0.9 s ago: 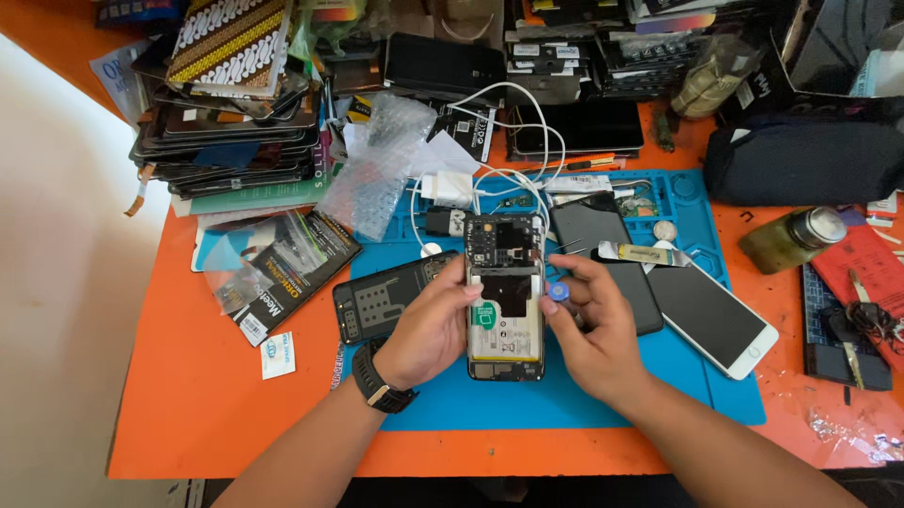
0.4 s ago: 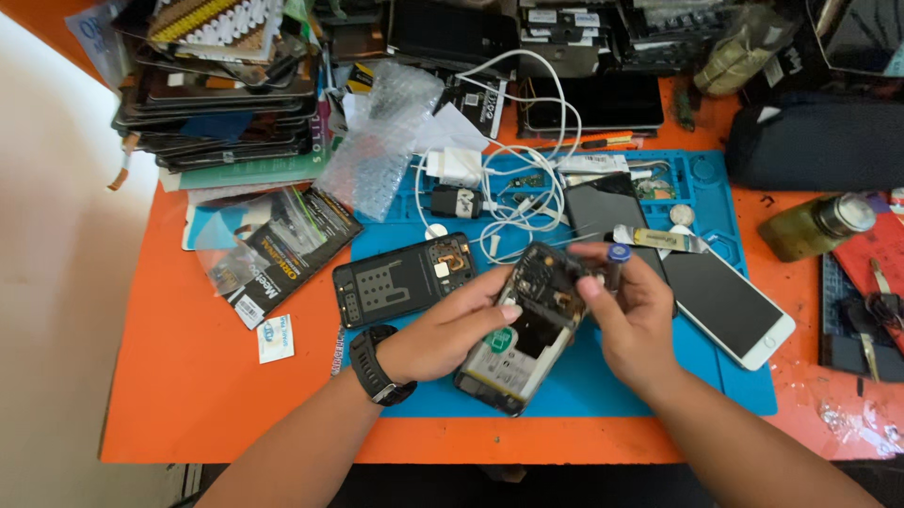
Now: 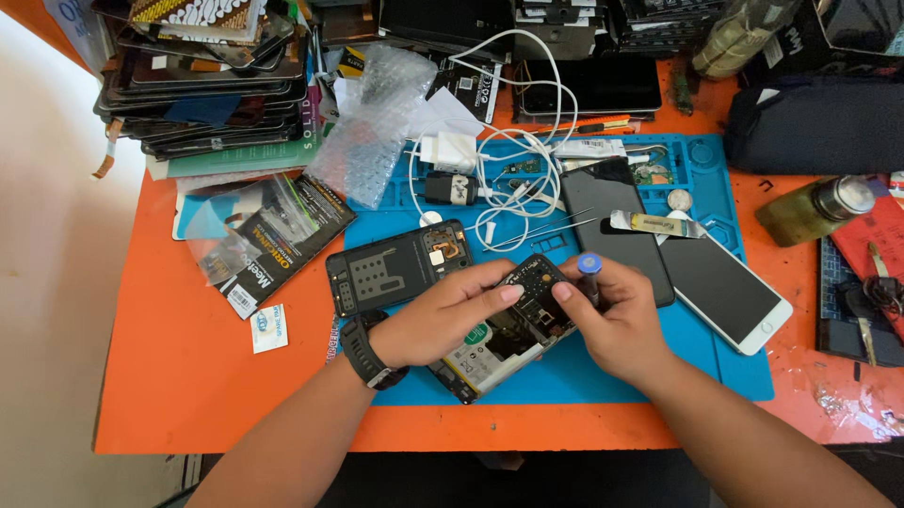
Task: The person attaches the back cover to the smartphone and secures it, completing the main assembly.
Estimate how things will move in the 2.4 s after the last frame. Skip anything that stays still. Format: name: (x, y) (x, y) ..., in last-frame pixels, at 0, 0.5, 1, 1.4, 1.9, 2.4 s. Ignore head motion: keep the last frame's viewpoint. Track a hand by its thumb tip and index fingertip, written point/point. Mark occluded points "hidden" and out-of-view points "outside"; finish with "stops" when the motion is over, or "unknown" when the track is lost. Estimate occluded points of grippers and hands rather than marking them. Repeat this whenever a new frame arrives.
opened smartphone with exposed battery: (506, 329) (496, 262) (526, 357) (518, 357) stops
blue-capped screwdriver: (590, 279) (559, 296) (577, 318) (574, 317) (580, 271) (569, 267)
left hand: (512, 283)/(540, 276) (483, 223)/(470, 197) (486, 317)/(490, 262) (509, 390)/(521, 317) (511, 392)/(519, 317) (521, 399)/(519, 318)
right hand: (560, 281)/(547, 283) (529, 306)/(534, 261) (555, 333)/(518, 329) (557, 333)/(536, 317) (568, 279)/(560, 259) (572, 268)/(559, 251)

